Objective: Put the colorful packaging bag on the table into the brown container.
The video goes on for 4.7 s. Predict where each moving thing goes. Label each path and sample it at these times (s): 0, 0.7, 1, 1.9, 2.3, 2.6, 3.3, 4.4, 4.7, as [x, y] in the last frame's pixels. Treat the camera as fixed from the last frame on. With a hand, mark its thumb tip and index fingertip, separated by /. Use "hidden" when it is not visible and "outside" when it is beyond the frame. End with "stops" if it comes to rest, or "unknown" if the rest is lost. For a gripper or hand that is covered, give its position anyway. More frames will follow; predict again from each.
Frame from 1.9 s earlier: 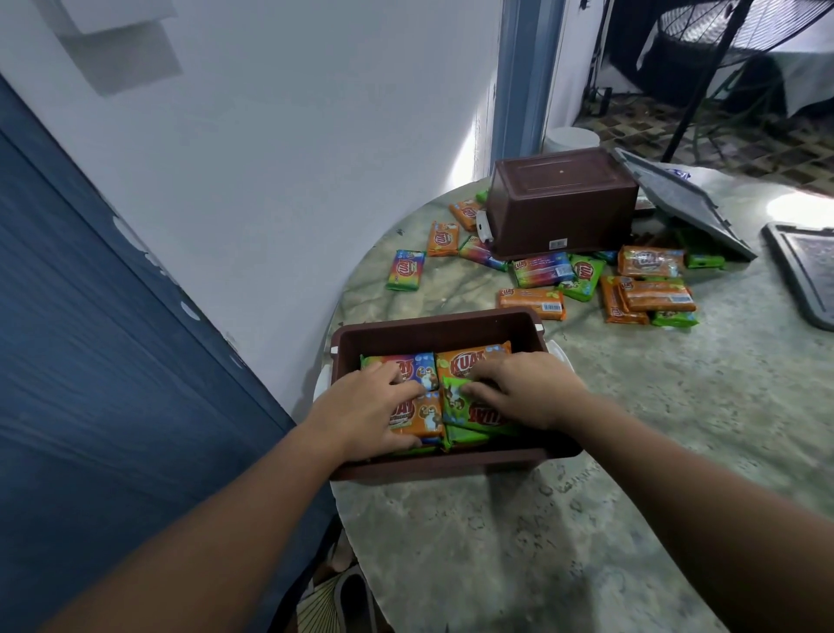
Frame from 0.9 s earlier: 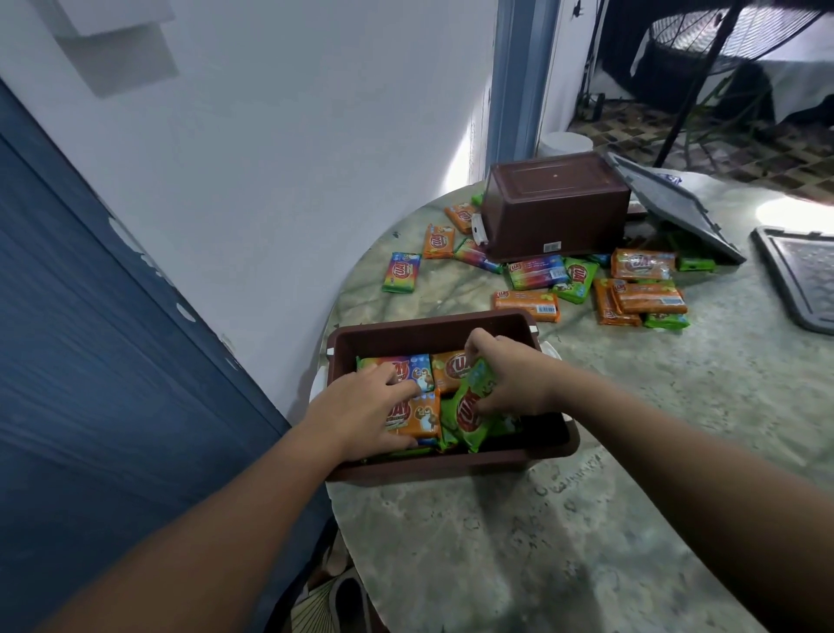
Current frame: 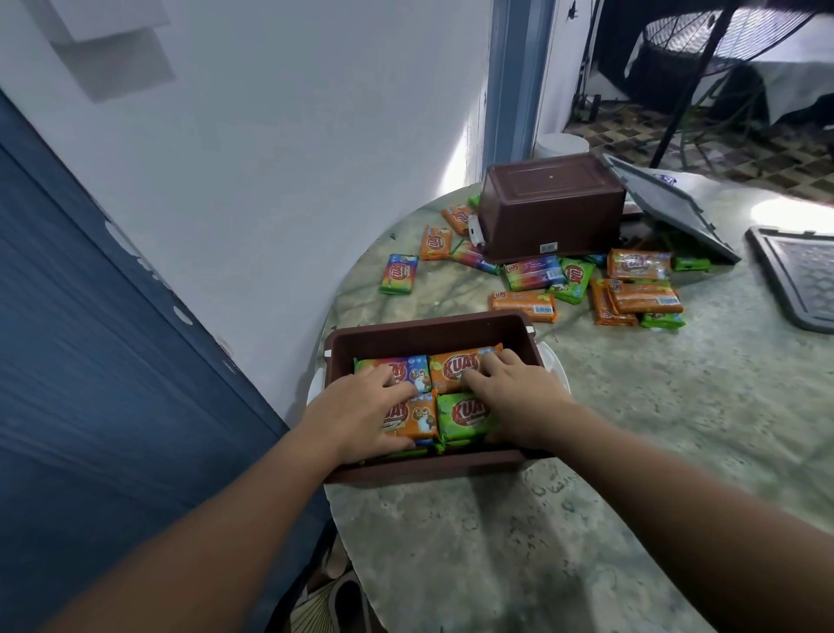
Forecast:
brown plastic container with white latches: [443, 397] [438, 398] [439, 401] [441, 372] stops
rainbow snack packet: [399, 273] [399, 273] [399, 273] [399, 273] [399, 273] [399, 273] [405, 271] [411, 298] [409, 333]
orange snack packet: [524, 305] [524, 305] [524, 305] [524, 305] [524, 305] [524, 305] [517, 311] [468, 312] [469, 340]
left hand: [418, 439]/[416, 381] [395, 359]/[354, 324] [387, 337]/[370, 325] [407, 305]/[397, 287] [408, 291]/[395, 295] [427, 257]/[409, 280] [415, 291]/[389, 265] [427, 322]/[407, 281] [420, 359]/[412, 311]
right hand: [480, 433]/[461, 374] [465, 361]/[470, 333] [458, 339]/[466, 310] [472, 319]/[488, 302] [463, 296]/[487, 307] [485, 278]/[500, 296] [511, 313]/[507, 289] [451, 332]/[470, 283] [454, 361]/[458, 309]

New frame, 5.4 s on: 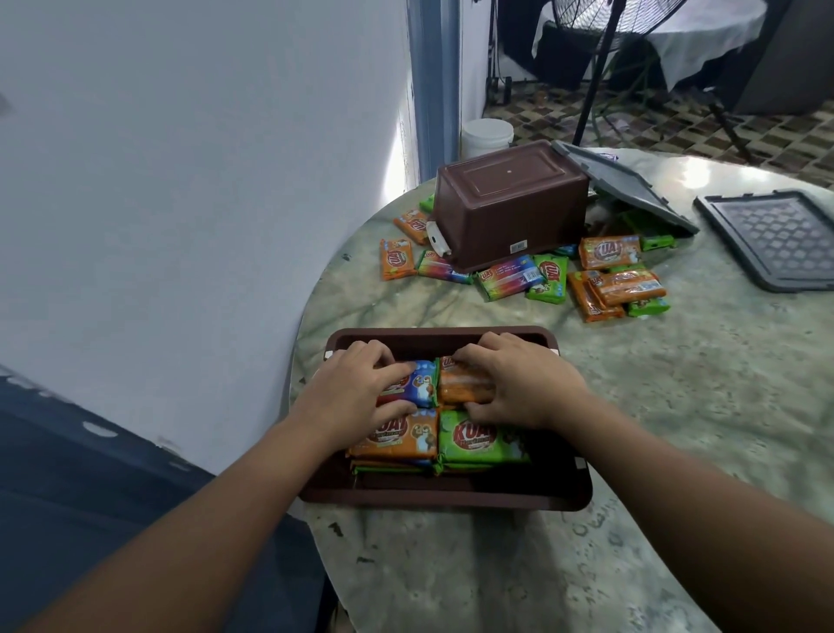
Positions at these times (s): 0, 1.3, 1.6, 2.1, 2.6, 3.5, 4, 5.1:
brown plastic container with white latches: [444, 419] [444, 419] [444, 419] [445, 419] [455, 414] [528, 404] stops
rainbow snack packet: [401, 384] [401, 383] [401, 384] [485, 355] stops
orange snack packet: [472, 381] [472, 370] [475, 371] [562, 361] stops
rainbow snack packet: [509, 277] [509, 277] [509, 277] [509, 277] [509, 277] [509, 277] [517, 275] [497, 293]
left hand: [413, 404]/[410, 360] [410, 402]/[411, 359] [410, 402]/[412, 360] [389, 356]/[354, 323] [388, 330]/[354, 337] [480, 286]/[459, 280] [517, 293]/[505, 266] [519, 314]/[485, 273]
right hand: [461, 405]/[449, 348] [462, 360]/[452, 332] [464, 401]/[462, 341] [466, 358]/[479, 320] [502, 339]/[509, 326] [578, 281]/[583, 327] [542, 300]/[556, 285] [521, 317]/[531, 288]

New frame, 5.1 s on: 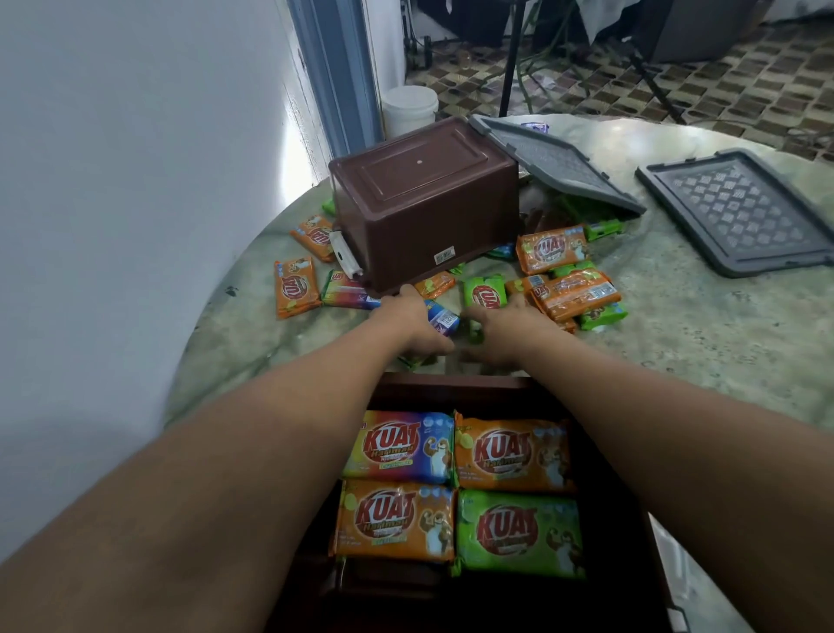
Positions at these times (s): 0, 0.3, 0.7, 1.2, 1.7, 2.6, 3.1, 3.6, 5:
brown plastic container with white latches: [469, 516] [469, 516] [469, 516] [469, 516] [469, 516] [469, 516] [469, 516] [469, 516] [462, 492]
rainbow snack packet: [425, 317] [422, 312] [406, 281] [389, 409] [397, 499] [397, 501] [400, 503] [400, 500] [405, 526]
green snack packet: [485, 300] [482, 309] [475, 292] [483, 364] [493, 455] [494, 465] [492, 464] [492, 480] [500, 475]
left hand: [453, 348]/[407, 295] [441, 338]/[396, 280] [427, 314]/[392, 270] [412, 459]/[388, 376] [419, 570]/[390, 464] [392, 489]/[402, 449] [418, 581]/[421, 475] [418, 576]/[423, 472] [340, 419]/[311, 422]
right hand: [455, 353]/[465, 309] [487, 348]/[471, 313] [460, 333]/[492, 289] [489, 446]/[507, 337] [504, 552]/[493, 424] [495, 568]/[487, 445] [495, 574]/[486, 450] [500, 589]/[469, 467] [571, 432]/[586, 431]

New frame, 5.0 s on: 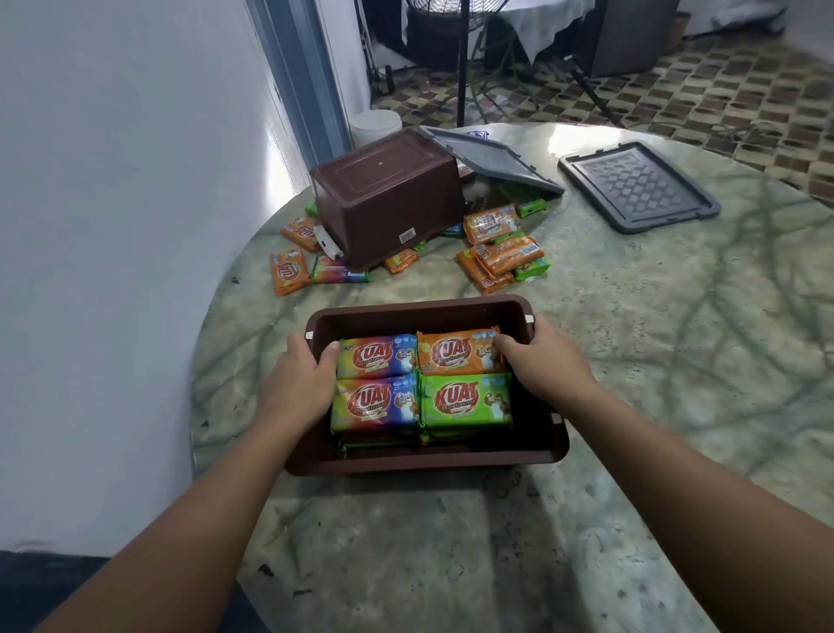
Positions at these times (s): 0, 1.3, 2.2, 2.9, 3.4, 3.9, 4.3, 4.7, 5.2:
brown plastic container with white latches: [426, 385] [448, 399] [477, 427] [560, 454] [670, 456] [741, 437] [789, 401] [819, 378] outside
left hand: [333, 340]/[313, 349] [323, 420]/[318, 437] [369, 496]/[349, 512] [498, 575]/[471, 599] [672, 610]/[653, 629] [804, 595]/[793, 622] outside outside outside
right hand: [498, 332]/[511, 335] [485, 315]/[492, 313] [498, 332]/[487, 324] [547, 351]/[536, 347] [631, 351]/[613, 349] [679, 338]/[663, 338] [716, 312]/[699, 310] [745, 295]/[730, 294] [811, 276]/[798, 275]

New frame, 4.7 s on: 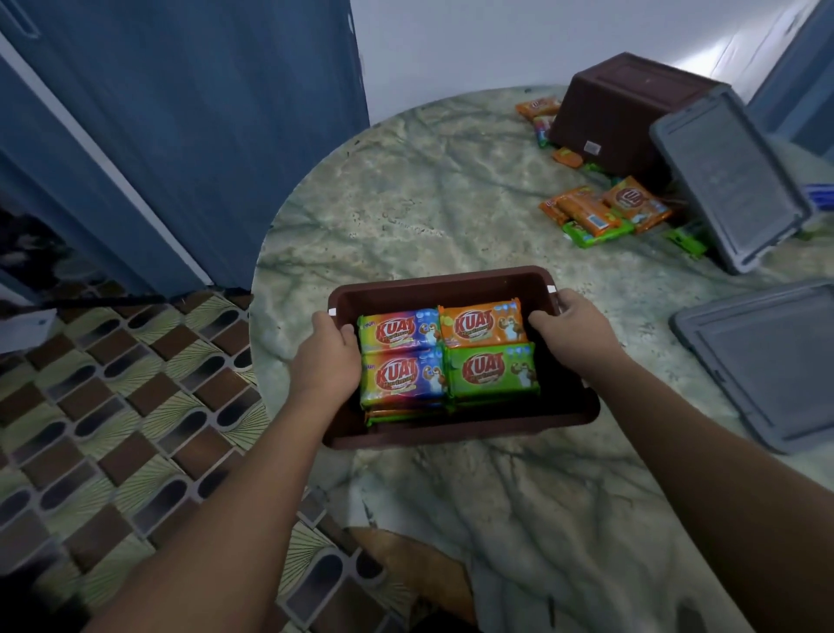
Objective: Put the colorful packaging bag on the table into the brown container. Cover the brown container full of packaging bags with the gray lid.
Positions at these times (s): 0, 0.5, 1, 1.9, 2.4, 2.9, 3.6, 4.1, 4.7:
brown plastic container with white latches: [453, 358] [476, 415] [566, 428] stops
large gray lid: [769, 362] [769, 362] [769, 362] [736, 360] [751, 331] [587, 329] [476, 408] stops
left hand: [343, 320]/[335, 331] [363, 365]/[350, 375] [551, 304]/[520, 276] [676, 349]/[651, 320] [761, 269]/[665, 260] [572, 282]/[492, 240] [426, 382]/[353, 349] [412, 383]/[340, 375] [391, 398]/[360, 390]
right hand: [532, 312]/[538, 311] [576, 382]/[581, 382] [721, 354]/[711, 375] outside outside [713, 329]/[729, 304] [563, 388]/[600, 365] [561, 392]/[603, 379] [564, 390]/[601, 389]

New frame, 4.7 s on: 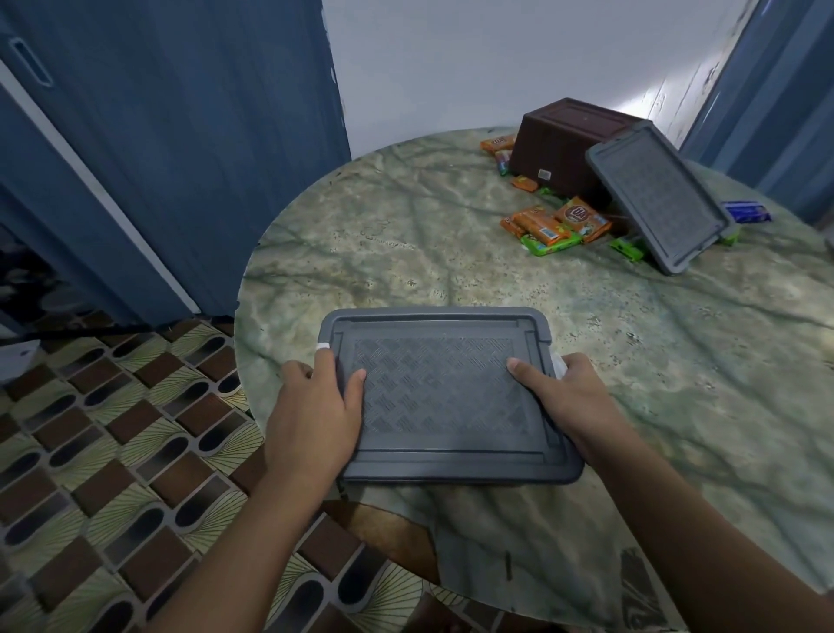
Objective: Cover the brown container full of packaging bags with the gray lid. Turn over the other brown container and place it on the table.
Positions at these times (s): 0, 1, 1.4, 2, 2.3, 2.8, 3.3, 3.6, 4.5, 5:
large gray lid: [439, 393] [437, 392] [404, 402] stops
small gray lid: [659, 196] [659, 196] [659, 196] [662, 191] [642, 198] [664, 204] [666, 254] [669, 319] [679, 435] [685, 434]
left hand: [358, 367]/[331, 364] [366, 367]/[338, 354] [542, 274]/[529, 286] [677, 264]/[690, 263] [707, 263]/[725, 260] [668, 235]/[670, 235] [598, 259]/[572, 279] [595, 295]/[581, 316] [613, 400]/[569, 391] [675, 295]/[677, 304]
right hand: [508, 358]/[546, 363] [547, 345]/[530, 381] [676, 338]/[660, 364] [743, 217]/[741, 220] [717, 190]/[714, 198] [730, 200]/[730, 214] [777, 183]/[771, 200] [721, 276]/[713, 275] [739, 373]/[772, 391] [757, 257]/[763, 276]

